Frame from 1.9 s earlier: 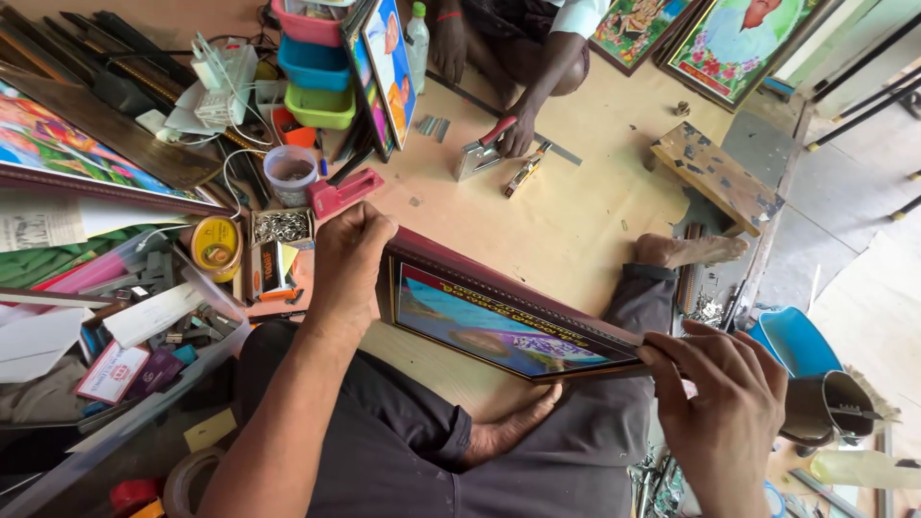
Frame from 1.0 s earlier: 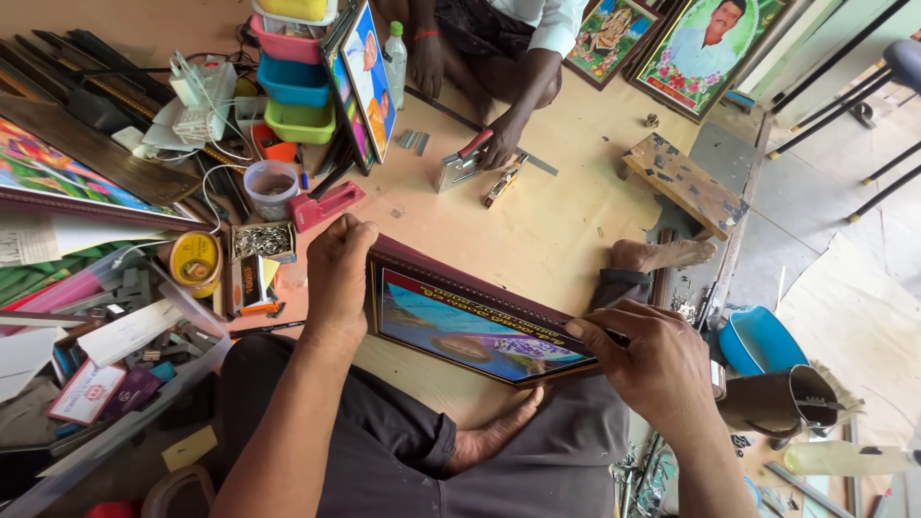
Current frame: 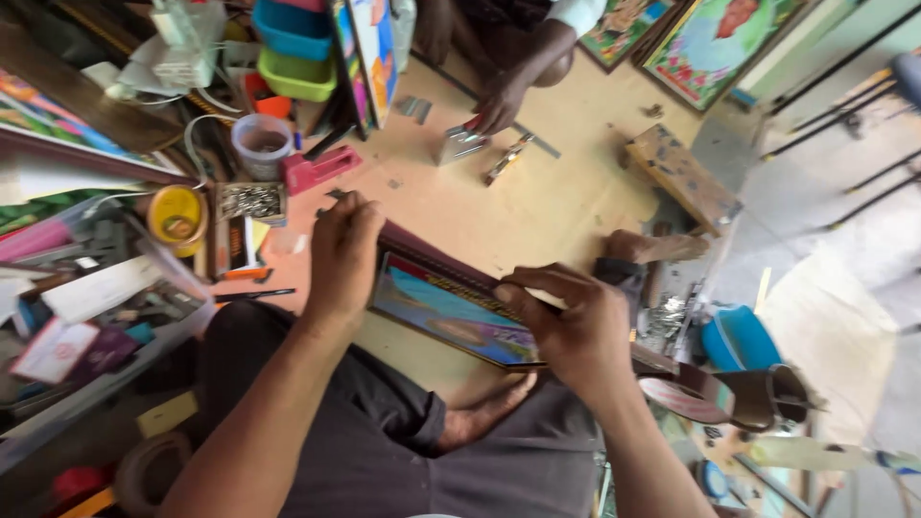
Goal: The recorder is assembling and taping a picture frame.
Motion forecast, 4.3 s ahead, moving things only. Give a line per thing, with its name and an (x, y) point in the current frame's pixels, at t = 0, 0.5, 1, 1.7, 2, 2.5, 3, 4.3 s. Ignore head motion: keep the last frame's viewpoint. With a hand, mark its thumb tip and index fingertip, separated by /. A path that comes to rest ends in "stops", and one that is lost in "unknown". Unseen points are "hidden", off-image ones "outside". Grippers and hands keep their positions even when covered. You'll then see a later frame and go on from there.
framed portrait with maroon border: (468, 305) (461, 315) (498, 324) (527, 331) (531, 323) (487, 291) (503, 278) (410, 256)
roll of maroon tape: (686, 394) (700, 406) (706, 400) (716, 401) (710, 384) (704, 352) (711, 303) (401, 163)
left hand: (376, 209)/(365, 234) (374, 215)/(393, 207) (357, 215)/(379, 185) (366, 211)/(395, 180) (364, 198)/(395, 216) (354, 167)/(377, 167) (345, 161)/(363, 162) (383, 192)/(312, 147)
right hand: (500, 295)/(508, 284) (459, 283)/(463, 272) (408, 262)/(412, 254) (398, 247)/(389, 221) (395, 240)/(408, 211) (540, 279)/(563, 250) (618, 305)/(660, 284) (407, 246)/(414, 231)

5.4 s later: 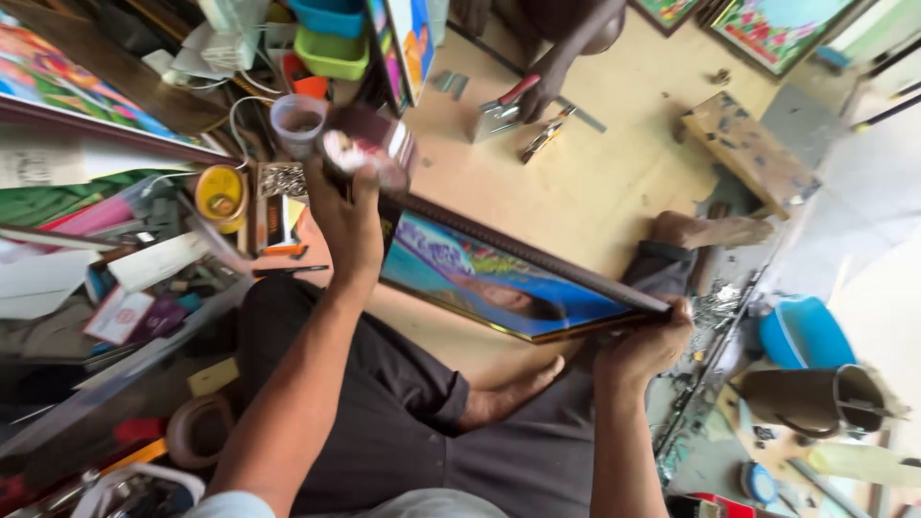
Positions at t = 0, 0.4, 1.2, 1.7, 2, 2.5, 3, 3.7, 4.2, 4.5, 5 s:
framed portrait with maroon border: (511, 276) (514, 292) (507, 307) (539, 309) (516, 284) (521, 298) (519, 293) (555, 313) (479, 293) stops
roll of maroon tape: (367, 148) (379, 198) (357, 198) (382, 206) (388, 195) (394, 215) (401, 213) (413, 218) (525, 273) (523, 269) hidden
left hand: (371, 169)/(343, 146) (382, 208)/(361, 189) (366, 214)/(346, 195) (385, 217)/(363, 203) (398, 213)/(358, 190) (395, 224)/(377, 218) (406, 233)/(380, 220) (415, 231)/(393, 226) (340, 251)/(374, 223) (350, 237)/(383, 219) (384, 238)/(388, 227)
right hand: (687, 309)/(661, 309) (713, 313)/(672, 305) (761, 302)/(765, 270) (434, 312)/(454, 253) (616, 274)/(744, 232) (471, 266)/(494, 292) (781, 192)/(883, 180) (422, 241)/(448, 174) (519, 259)/(510, 240) (512, 255)/(489, 246) (514, 299)/(480, 259)

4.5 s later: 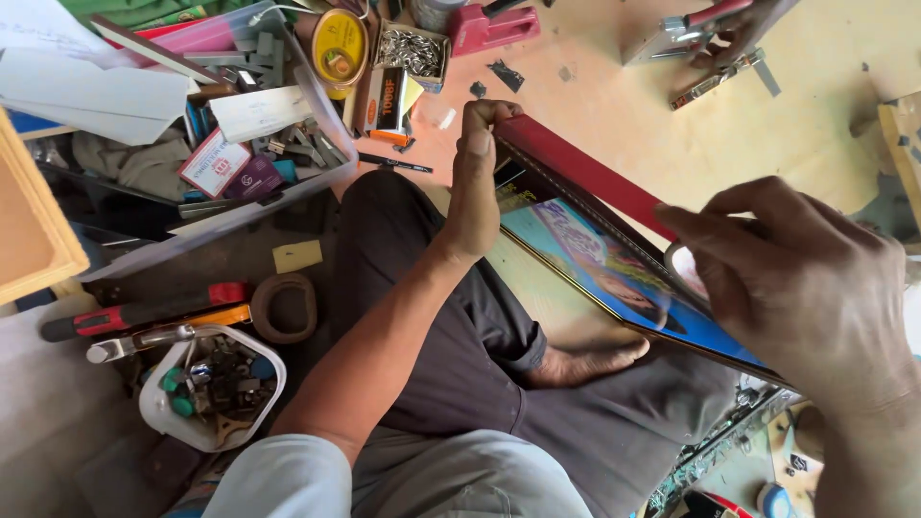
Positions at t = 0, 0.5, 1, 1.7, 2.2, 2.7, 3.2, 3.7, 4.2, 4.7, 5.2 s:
framed portrait with maroon border: (612, 252) (610, 252) (581, 248) (580, 250) (536, 231) (571, 267) (608, 306) (632, 292) (625, 288) (627, 287) (645, 276)
roll of maroon tape: (705, 263) hidden hidden hidden hidden hidden (841, 390) (904, 446) (877, 447) (829, 426) (809, 393)
left hand: (478, 132)/(514, 121) (519, 149)/(518, 134) (537, 183)/(540, 164) (544, 170)/(521, 125) (480, 152)/(455, 88) (569, 231)/(581, 204) (543, 231)/(550, 187) (560, 224)/(560, 160) (551, 219)/(557, 160) (546, 216)/(555, 166) (610, 260)/(649, 210)
right hand: (694, 239)/(671, 217) (656, 286)/(629, 221) (692, 289)/(649, 235) (650, 270)/(612, 233) (619, 277)/(590, 245) (607, 262)/(605, 247) (825, 381)/(832, 355) (852, 420)/(871, 411) (824, 425)/(843, 415) (787, 410)/(804, 400) (776, 386)/(794, 378)

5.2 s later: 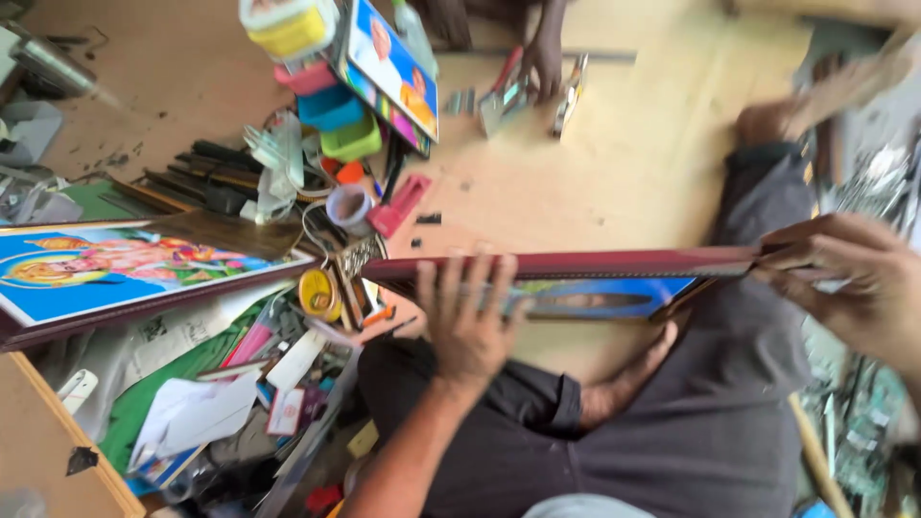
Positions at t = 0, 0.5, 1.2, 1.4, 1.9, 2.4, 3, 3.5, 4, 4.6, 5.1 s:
framed portrait with maroon border: (564, 288) (549, 284) (529, 279) (554, 298) (551, 291) (557, 307) (551, 314) (543, 290) (548, 299) (525, 293) (528, 291)
roll of maroon tape: (794, 262) (799, 253) (802, 263) (831, 272) (823, 250) (820, 287) (834, 266) (847, 247) (853, 268) (822, 262) (830, 267)
left hand: (532, 297)/(510, 256) (723, 300)/(742, 249) (728, 300)/(752, 248) (694, 307)/(682, 248) (413, 278)/(380, 255) (409, 276)/(411, 276) (429, 298)/(419, 272) (392, 270)/(398, 273) (395, 272)/(396, 265) (390, 272)/(398, 267) (393, 269)/(407, 280)
right hand: (767, 277)/(767, 261) (759, 273)/(764, 229) (761, 271)/(780, 246) (775, 276)/(780, 259) (778, 266)/(774, 247) (748, 309)/(735, 282) (742, 286)/(747, 272) (684, 276)/(691, 259) (639, 289)/(643, 274) (581, 284)/(584, 274) (553, 286)/(560, 278)

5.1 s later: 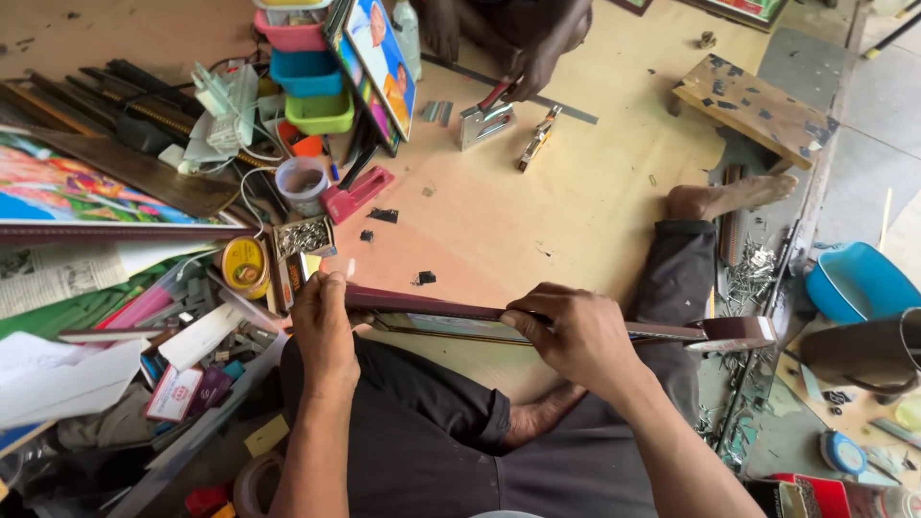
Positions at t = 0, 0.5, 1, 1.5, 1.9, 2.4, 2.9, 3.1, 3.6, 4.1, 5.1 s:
framed portrait with maroon border: (475, 319) (464, 332) (515, 335) (524, 334) (524, 335) (520, 331) (537, 321) (534, 326) (519, 310) (476, 317) (484, 317)
roll of maroon tape: (731, 335) (717, 342) (748, 346) (732, 338) (734, 339) (732, 333) (750, 315) (748, 315) (742, 307) (720, 299) (727, 306)
left hand: (332, 274)/(345, 289) (332, 281)/(350, 295) (338, 282)/(367, 271) (330, 275)/(362, 252) (332, 276)/(365, 251) (325, 276)/(362, 254) (331, 272)/(359, 242) (327, 272)/(348, 252) (314, 252)/(338, 257) (289, 250)/(318, 251) (297, 253)/(318, 260)
right hand: (505, 318)/(510, 311) (469, 324)/(471, 317) (447, 323)/(444, 316) (408, 311)/(415, 303) (401, 305)/(403, 301) (373, 305)/(376, 296) (361, 296)/(350, 273) (348, 297)/(347, 271) (394, 291)/(373, 251) (597, 296)/(613, 272) (633, 306)/(666, 287)

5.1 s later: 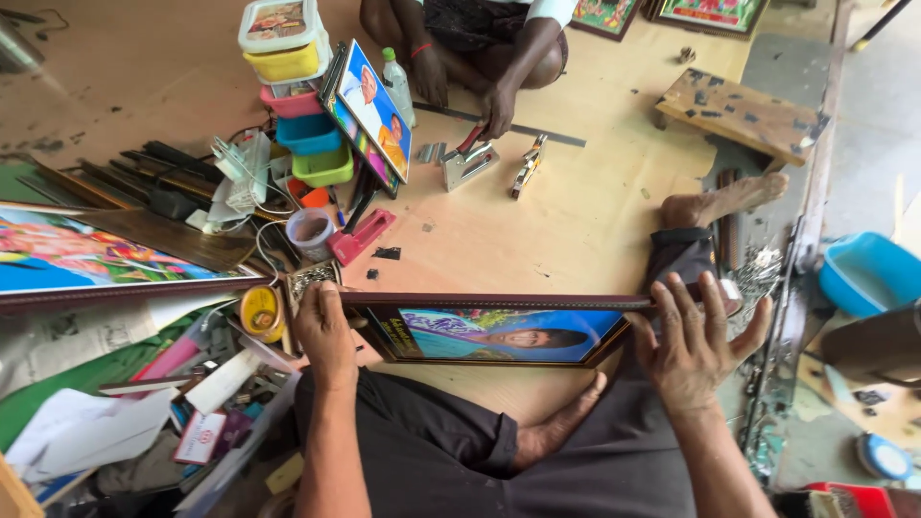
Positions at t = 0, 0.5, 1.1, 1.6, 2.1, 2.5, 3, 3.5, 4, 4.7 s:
framed portrait with maroon border: (492, 329) (499, 328) (499, 330) (503, 340) (510, 338) (502, 339) stops
roll of maroon tape: (719, 298) (710, 303) (707, 312) (713, 317) (711, 322) (702, 318) stops
left hand: (324, 286)/(343, 291) (342, 292)/(353, 298) (324, 296)/(341, 305) (329, 316)/(307, 285) (335, 305)/(297, 280) (327, 301)/(306, 279) (323, 301)/(314, 279) stops
right hand: (632, 307)/(661, 286) outside (738, 113)/(770, 33) (699, 238)/(762, 190) (709, 386)/(767, 371) (617, 410)/(648, 379) (645, 367)/(681, 349) (676, 364)/(695, 377) (667, 384)/(678, 401) (689, 349)/(690, 359)

